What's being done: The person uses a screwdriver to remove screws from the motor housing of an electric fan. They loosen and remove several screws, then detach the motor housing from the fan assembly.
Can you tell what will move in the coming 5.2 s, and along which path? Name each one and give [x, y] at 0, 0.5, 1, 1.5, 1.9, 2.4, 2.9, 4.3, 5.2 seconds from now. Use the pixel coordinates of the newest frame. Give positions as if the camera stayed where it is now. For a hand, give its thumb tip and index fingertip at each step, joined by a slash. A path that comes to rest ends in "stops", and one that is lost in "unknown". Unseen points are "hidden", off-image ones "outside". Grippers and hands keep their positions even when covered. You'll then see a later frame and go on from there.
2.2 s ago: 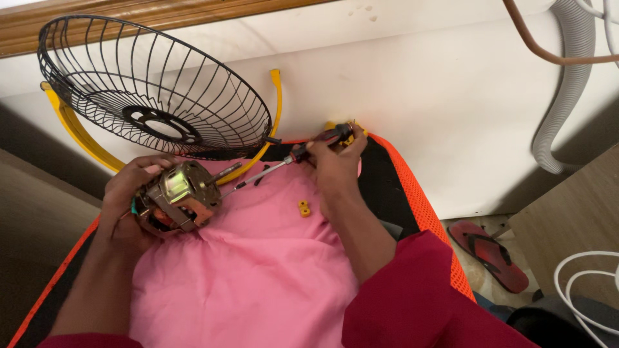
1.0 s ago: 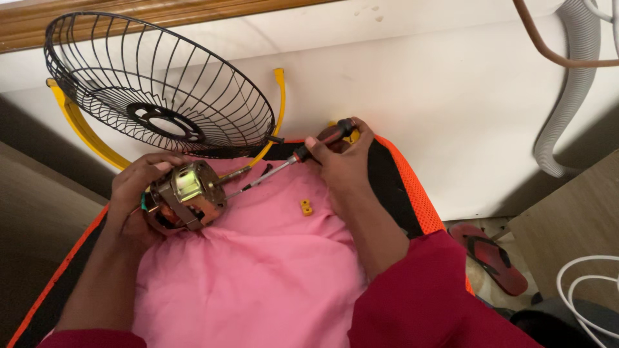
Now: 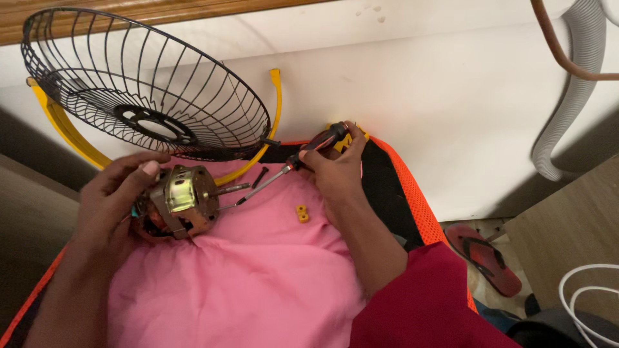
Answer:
left hand: [149, 168]/[161, 160] [160, 173]/[172, 164] [162, 175]/[166, 162] [159, 171]/[163, 160] stops

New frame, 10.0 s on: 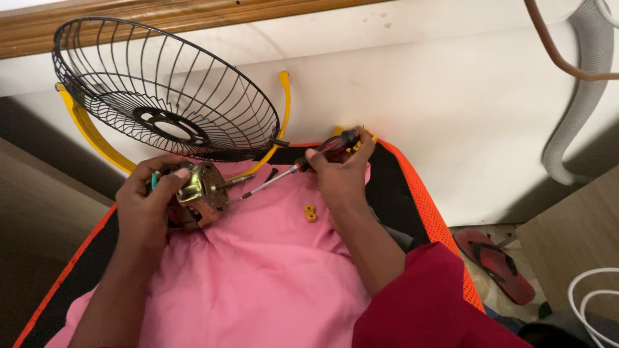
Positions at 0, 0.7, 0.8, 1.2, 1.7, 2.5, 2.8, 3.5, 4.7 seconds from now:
left hand: [180, 174]/[179, 162] [187, 180]/[181, 164] [187, 179]/[180, 165] [184, 178]/[177, 166] [183, 177]/[177, 167] [184, 174]/[178, 162] [189, 174]/[181, 161] [190, 178]/[181, 166] [193, 178]/[184, 166]
right hand: [311, 152]/[356, 126] [317, 163]/[357, 134] [316, 163]/[357, 134] [320, 158]/[358, 131] [314, 151]/[346, 129] [315, 156]/[351, 136] [319, 158]/[354, 132] [317, 156]/[356, 131] [313, 161]/[350, 136]

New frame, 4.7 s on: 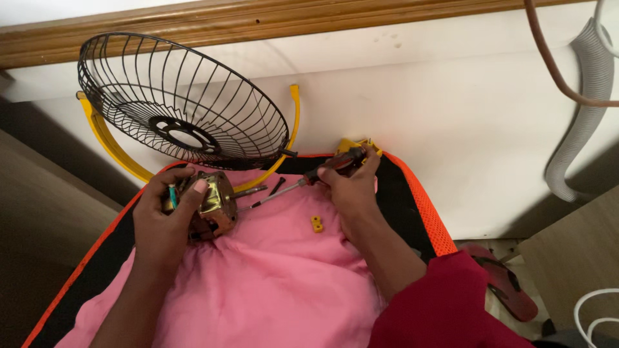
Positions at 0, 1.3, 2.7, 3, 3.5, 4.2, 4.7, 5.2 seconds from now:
right hand: [321, 169]/[360, 144] [321, 165]/[360, 143] [321, 164]/[360, 143] [321, 161]/[359, 140] [324, 163]/[358, 141] [321, 157]/[361, 130] [318, 160]/[358, 133] [319, 159]/[357, 137]

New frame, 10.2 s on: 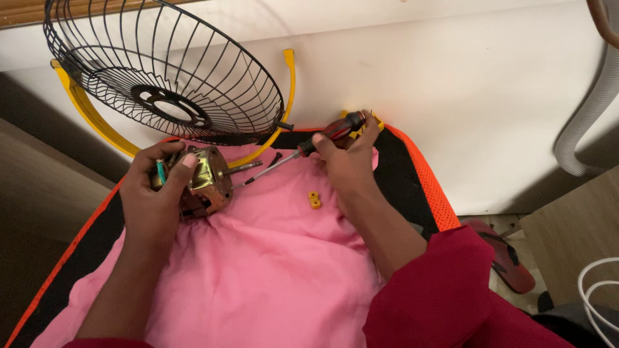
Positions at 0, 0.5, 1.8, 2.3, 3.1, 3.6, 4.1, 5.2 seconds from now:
right hand: [319, 139]/[362, 114] [319, 142]/[359, 113] [320, 138]/[360, 114] [317, 141]/[360, 115] [314, 144]/[357, 116] [315, 142]/[358, 116] [314, 146]/[354, 124] [315, 149]/[356, 124]

